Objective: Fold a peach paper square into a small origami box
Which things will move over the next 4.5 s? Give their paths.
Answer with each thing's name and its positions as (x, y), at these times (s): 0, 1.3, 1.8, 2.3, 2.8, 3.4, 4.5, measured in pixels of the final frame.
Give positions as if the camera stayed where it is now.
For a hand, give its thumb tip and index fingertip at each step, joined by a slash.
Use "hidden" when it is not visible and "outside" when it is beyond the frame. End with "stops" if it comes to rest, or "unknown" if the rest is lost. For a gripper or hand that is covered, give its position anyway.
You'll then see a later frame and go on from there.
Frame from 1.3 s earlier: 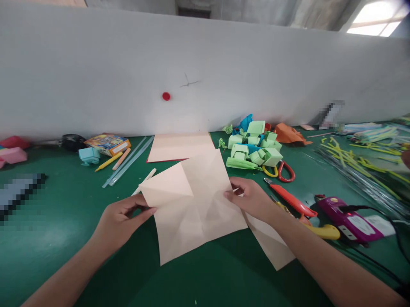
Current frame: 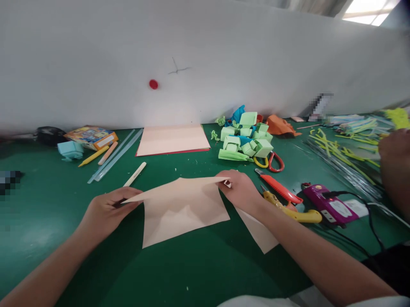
peach paper square: (184, 206) (188, 219) (189, 217) (185, 217) (186, 214) (185, 209) (184, 209)
left hand: (143, 199)/(143, 199) (151, 239)/(167, 219) (167, 249)/(182, 227) (166, 239)/(183, 222) (166, 252)/(183, 218) (166, 239)/(179, 213) (167, 238)/(180, 219)
right hand: (221, 182)/(213, 185) (223, 195)/(209, 191) (231, 186)/(212, 187) (203, 221)/(193, 214) (204, 225)/(194, 216) (203, 218)/(191, 210) (204, 218)/(194, 215)

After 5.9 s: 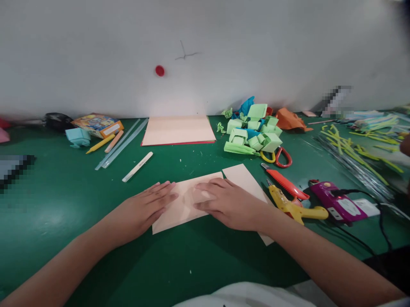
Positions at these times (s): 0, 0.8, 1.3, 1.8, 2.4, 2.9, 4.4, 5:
left hand: (163, 210)/(179, 196) (164, 212)/(177, 202) (165, 213)/(178, 203) (164, 213)/(177, 205) (165, 214)/(177, 205) (165, 214)/(177, 206) (164, 214)/(176, 205) (163, 218)/(176, 205)
right hand: (209, 211)/(195, 209) (210, 214)/(195, 212) (212, 215)/(197, 213) (211, 214)/(196, 214) (210, 214)/(195, 213) (208, 215)/(195, 212) (234, 196)/(207, 201) (231, 196)/(209, 203)

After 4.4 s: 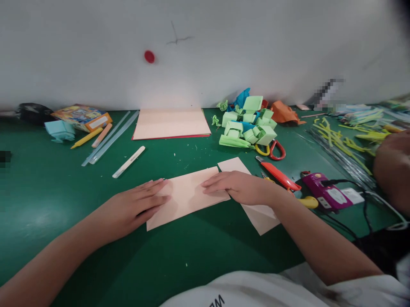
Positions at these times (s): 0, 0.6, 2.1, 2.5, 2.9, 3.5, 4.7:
left hand: (158, 210)/(171, 201) (157, 214)/(170, 200) (153, 214)/(172, 200) (158, 215)/(171, 199) (158, 217)/(172, 199) stops
right hand: (229, 189)/(202, 195) (226, 189)/(203, 198) (228, 195)/(202, 202) (231, 193)/(204, 202) (229, 193)/(205, 201) (221, 193)/(206, 202) (188, 198)/(171, 178)

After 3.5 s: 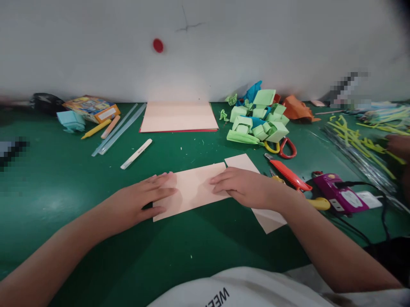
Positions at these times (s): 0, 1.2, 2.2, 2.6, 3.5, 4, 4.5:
peach paper square: (192, 188) (186, 191) (190, 189) (197, 187) (189, 189) (187, 188) (180, 180)
left hand: (165, 208)/(177, 193) (163, 210)/(176, 190) (159, 212)/(172, 189) (186, 191)/(185, 172) (159, 219)/(161, 176) (153, 212)/(159, 174) (140, 196)/(143, 166)
right hand: (227, 188)/(211, 196) (193, 191)/(176, 171) (232, 170)/(220, 166) (229, 173)/(220, 170) (231, 169)/(219, 169) (223, 173)/(218, 173) (219, 178)/(207, 173)

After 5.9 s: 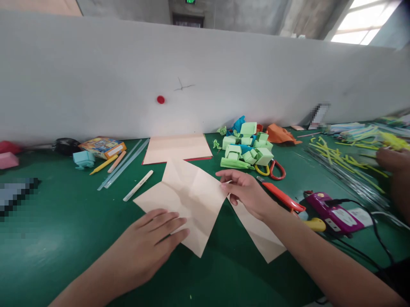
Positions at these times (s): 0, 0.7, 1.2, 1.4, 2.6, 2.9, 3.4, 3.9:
left hand: (170, 242)/(190, 232) (179, 225)/(185, 228) (179, 226)/(189, 220) (183, 233)/(195, 227) (192, 262)/(200, 229) (193, 263)/(201, 230) (192, 265)/(202, 230) (185, 273)/(201, 231)
right hand: (222, 185)/(216, 174) (208, 236)/(202, 221) (203, 225)/(208, 226) (204, 228)/(198, 213) (196, 258)/(195, 222) stops

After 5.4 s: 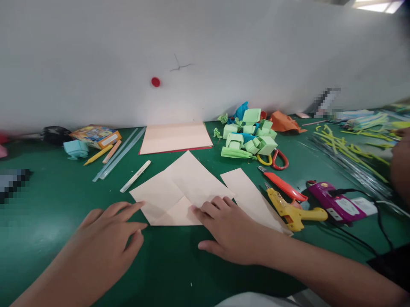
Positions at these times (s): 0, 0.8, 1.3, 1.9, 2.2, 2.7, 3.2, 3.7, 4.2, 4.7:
left hand: (138, 227)/(145, 228) (174, 233)/(190, 221) (170, 232)/(189, 217) (168, 227)/(184, 218) (168, 228)/(184, 218) (152, 226)/(172, 221) (143, 220)/(158, 225) (169, 227)/(186, 218) (172, 224)/(181, 221) (167, 222)/(177, 221)
right hand: (198, 247)/(192, 210) (210, 228)/(199, 203) (198, 233)/(192, 223) (210, 213)/(214, 220) (221, 203)/(222, 215) (221, 206)/(223, 217) unknown

